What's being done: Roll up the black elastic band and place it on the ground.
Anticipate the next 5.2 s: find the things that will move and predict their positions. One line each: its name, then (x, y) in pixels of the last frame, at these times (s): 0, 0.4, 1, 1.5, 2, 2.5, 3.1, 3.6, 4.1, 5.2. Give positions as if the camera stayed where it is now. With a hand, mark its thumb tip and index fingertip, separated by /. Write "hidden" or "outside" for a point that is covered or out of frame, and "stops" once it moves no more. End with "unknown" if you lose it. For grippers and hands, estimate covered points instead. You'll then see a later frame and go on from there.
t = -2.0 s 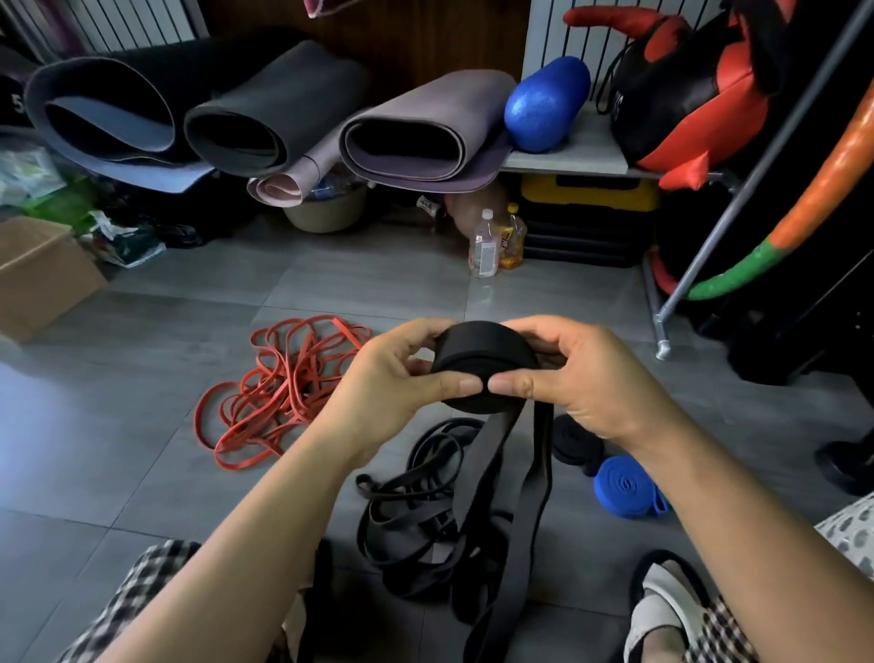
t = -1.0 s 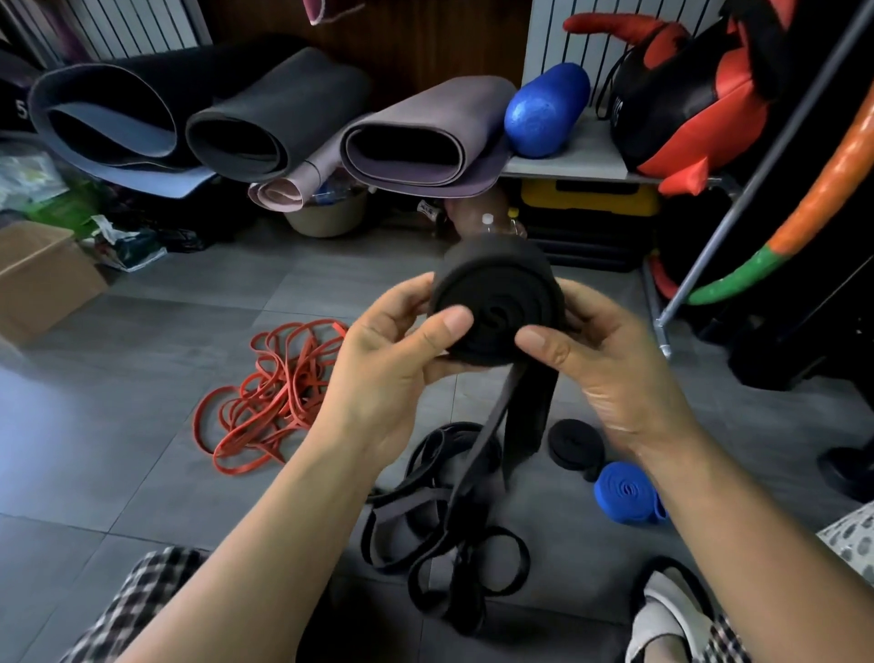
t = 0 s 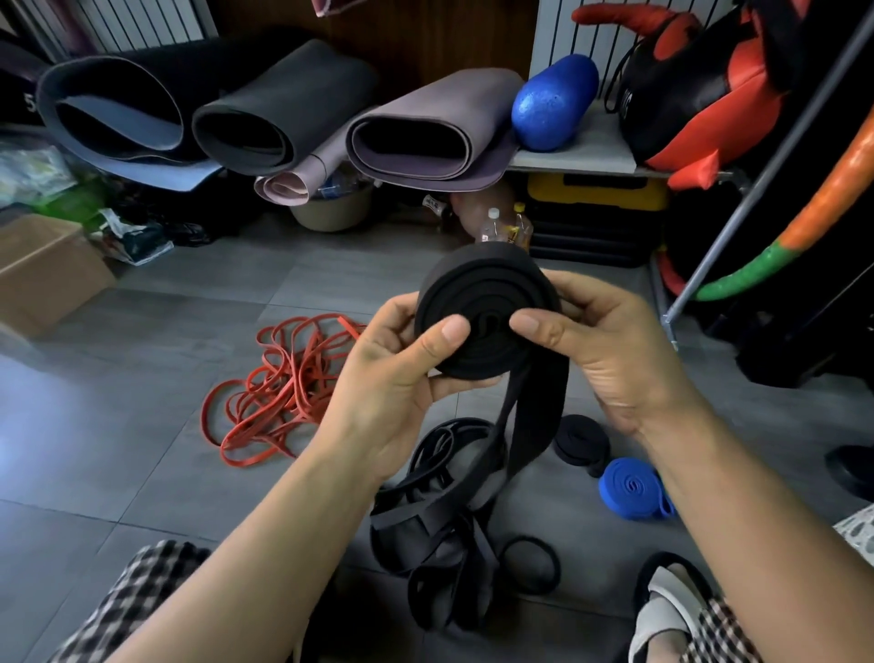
wide black elastic band: (488, 312) (488, 366) (483, 379) (482, 374) (494, 379) (509, 339) (493, 347) (570, 310) (719, 288) (562, 420)
medium-width black elastic band: (434, 547) (434, 547) (434, 547) (434, 547) (434, 547) (434, 547) (434, 547) (434, 547) (552, 599) (380, 363)
left hand: (473, 319)/(459, 304) (474, 373)/(474, 326) (484, 367)/(481, 339) (478, 333)/(485, 332) (481, 363)/(487, 330) (483, 341)/(476, 284) (471, 324)/(469, 305) (471, 513)/(504, 450) (550, 575)/(561, 534) (334, 271)/(329, 291)
right hand: (517, 328)/(504, 274) (499, 377)/(491, 315) (503, 390)/(490, 336) (518, 380)/(495, 339) (514, 374)/(495, 334) (529, 334)/(522, 299) (498, 342)/(493, 303) (598, 290)/(567, 281) (760, 278)/(707, 281) (556, 403)/(558, 399)

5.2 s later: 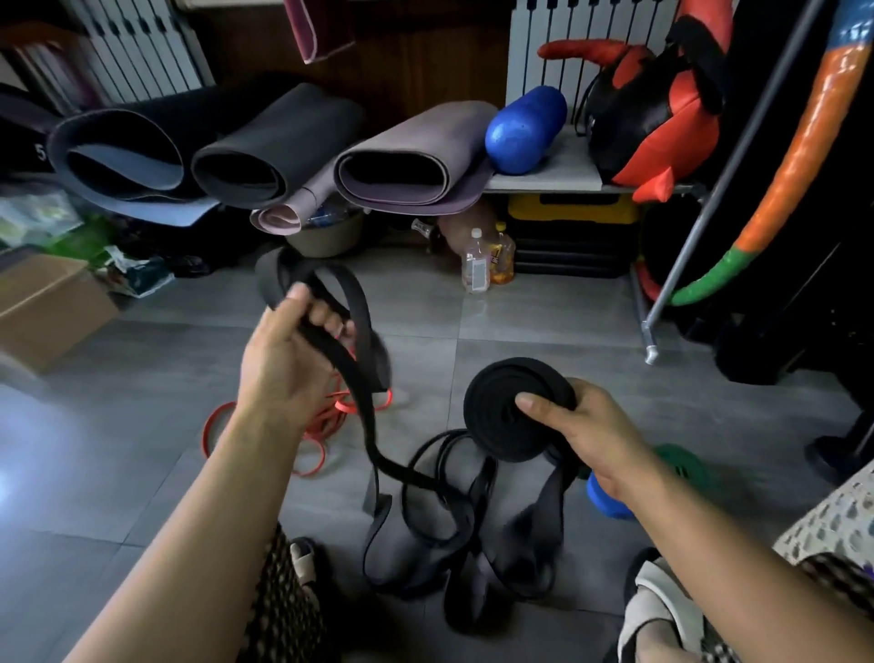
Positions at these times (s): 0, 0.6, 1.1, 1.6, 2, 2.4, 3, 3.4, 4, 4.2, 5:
wide black elastic band: (519, 409) (494, 431) (511, 431) (510, 426) (517, 392) (527, 398) (517, 384) (519, 421) (426, 372) (401, 364) (465, 402)
medium-width black elastic band: (348, 358) (468, 533) stops
left hand: (313, 287)/(309, 303) (490, 439)/(497, 391) (503, 441)/(507, 386) (502, 429)/(500, 382) (497, 386)/(496, 353) (509, 379)/(502, 349) (479, 357)/(496, 358) (520, 366)/(524, 354) (402, 310)/(420, 320) (374, 307)/(394, 319) (486, 362)/(476, 344)
right hand: (514, 395)/(515, 391) (485, 442)/(487, 394) (502, 433)/(506, 389) (535, 426)/(521, 390) (561, 381)/(544, 359) (545, 370)/(534, 345) (556, 356)/(530, 346) (525, 380)/(524, 371) (575, 515)/(550, 473) (567, 468)/(572, 441) (486, 410)/(479, 378)

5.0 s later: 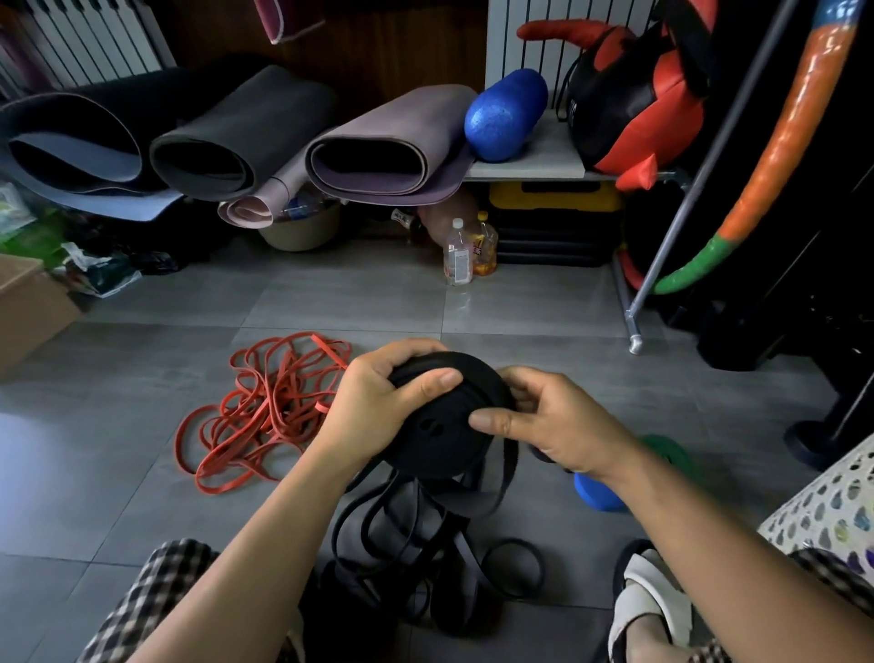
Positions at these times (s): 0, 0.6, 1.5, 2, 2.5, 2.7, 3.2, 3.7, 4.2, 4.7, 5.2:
wide black elastic band: (445, 416) (458, 402) (473, 429) (452, 389) (477, 432) (473, 417) (479, 425) (476, 470) (530, 486) (540, 486) (542, 481)
left hand: (467, 371)/(456, 351) (432, 339)/(439, 346) (463, 351)/(467, 374) (415, 337)/(431, 347) (465, 363)/(475, 380) (444, 360)/(457, 377) (440, 377)/(455, 398) (432, 437)/(439, 456) (491, 473)/(490, 486) (513, 488)/(508, 484) (529, 495)/(510, 471)
right hand: (468, 424)/(460, 386) (493, 371)/(468, 375) (490, 380)/(471, 375) (492, 373)/(474, 371) (495, 379)/(482, 389) (505, 352)/(478, 372) (548, 405)/(539, 405) (502, 468)/(512, 473) (549, 494)/(561, 487) (557, 495)/(569, 485) (558, 491)/(579, 481)

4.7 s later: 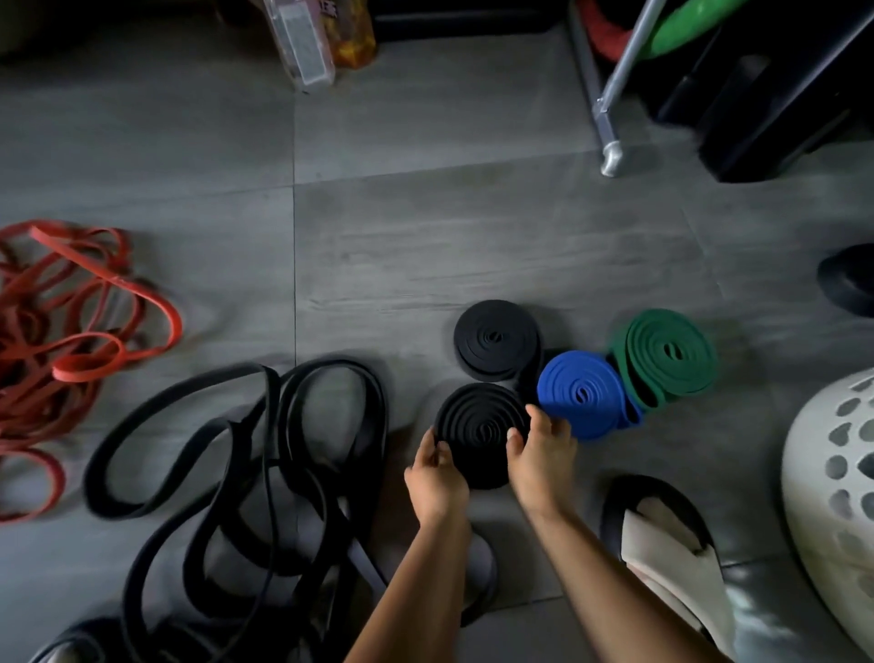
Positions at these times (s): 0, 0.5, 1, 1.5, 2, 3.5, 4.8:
medium-width black elastic band: (341, 506) (341, 506) (341, 506) (362, 482) (268, 531) hidden hidden
thin black elastic band: (218, 485) (218, 485) (218, 485) (221, 512) (183, 547) hidden hidden
left hand: (441, 441)/(433, 429) (466, 449)/(434, 412) (465, 464)/(435, 438) (341, 572)/(340, 548) (241, 644)/(261, 624) unknown
right hand: (510, 440)/(527, 417) (512, 435)/(543, 410) (487, 455)/(514, 409) (356, 495)/(383, 457) (256, 516)/(262, 564) unknown

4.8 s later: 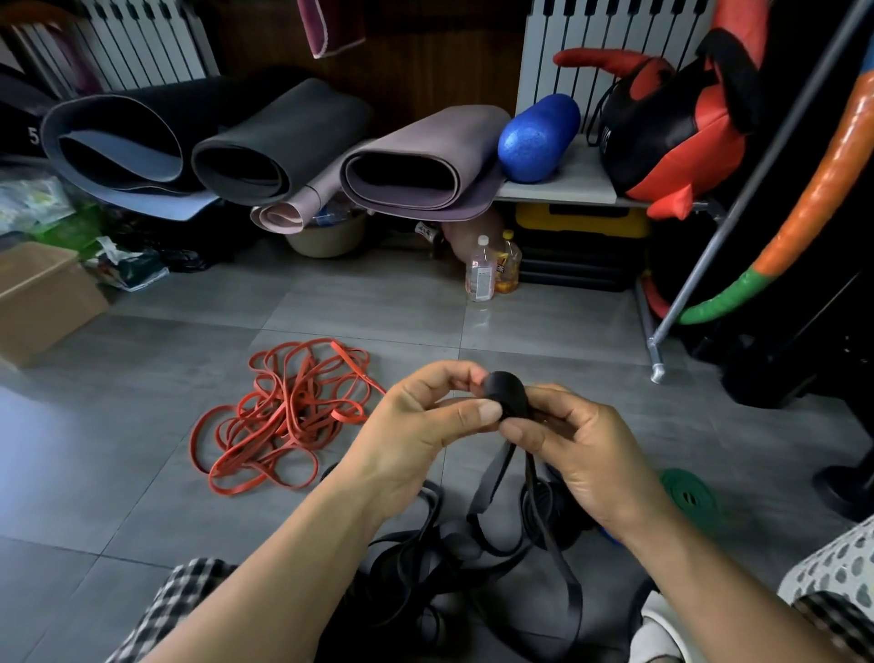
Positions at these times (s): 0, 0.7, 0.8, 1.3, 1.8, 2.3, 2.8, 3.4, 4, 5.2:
medium-width black elastic band: (505, 398) (510, 399) (509, 401) (519, 425) (506, 385) (503, 376) (495, 403) (486, 412) (495, 390) (472, 372)
left hand: (506, 422)/(496, 389) (491, 381)/(504, 387) (488, 387)/(488, 388) (504, 428)/(508, 403) (490, 386)/(501, 370) (479, 383)/(494, 362) (480, 403)/(492, 376) (470, 415)/(492, 370) (487, 404)/(483, 380) (455, 379)/(459, 353)
right hand: (502, 425)/(488, 394) (494, 402)/(489, 376) (485, 407)/(488, 388) (492, 429)/(496, 417) (502, 402)/(496, 377) (503, 398)/(495, 366) (478, 417)/(485, 401) (481, 433)/(487, 421) (492, 403)/(494, 369) (482, 400)/(476, 366)

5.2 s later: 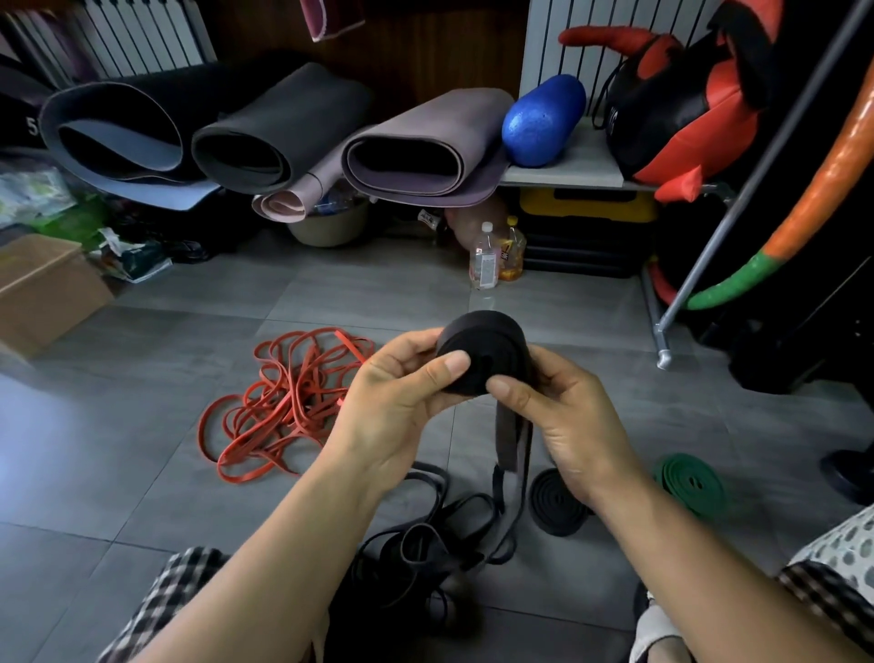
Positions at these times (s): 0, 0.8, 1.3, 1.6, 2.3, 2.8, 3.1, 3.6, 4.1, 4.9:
medium-width black elastic band: (482, 354) (473, 362) (475, 404) (481, 357) (493, 357) (485, 396) (492, 356) (491, 390) (487, 343) (489, 354)
left hand: (463, 362)/(467, 336) (453, 358)/(461, 336) (461, 400)/(472, 369) (451, 362)/(447, 330) (472, 359)/(465, 331) (467, 392)/(481, 355) (464, 360)/(471, 334) (474, 387)/(485, 350) (465, 350)/(474, 332) (473, 369)/(465, 339)
right hand: (491, 383)/(484, 349) (492, 390)/(480, 349) (473, 414)/(469, 386) (503, 376)/(496, 336) (515, 371)/(505, 337) (489, 414)/(492, 392) (523, 378)/(504, 344) (496, 398)/(495, 365) (520, 373)/(503, 357) (506, 371)/(496, 358)

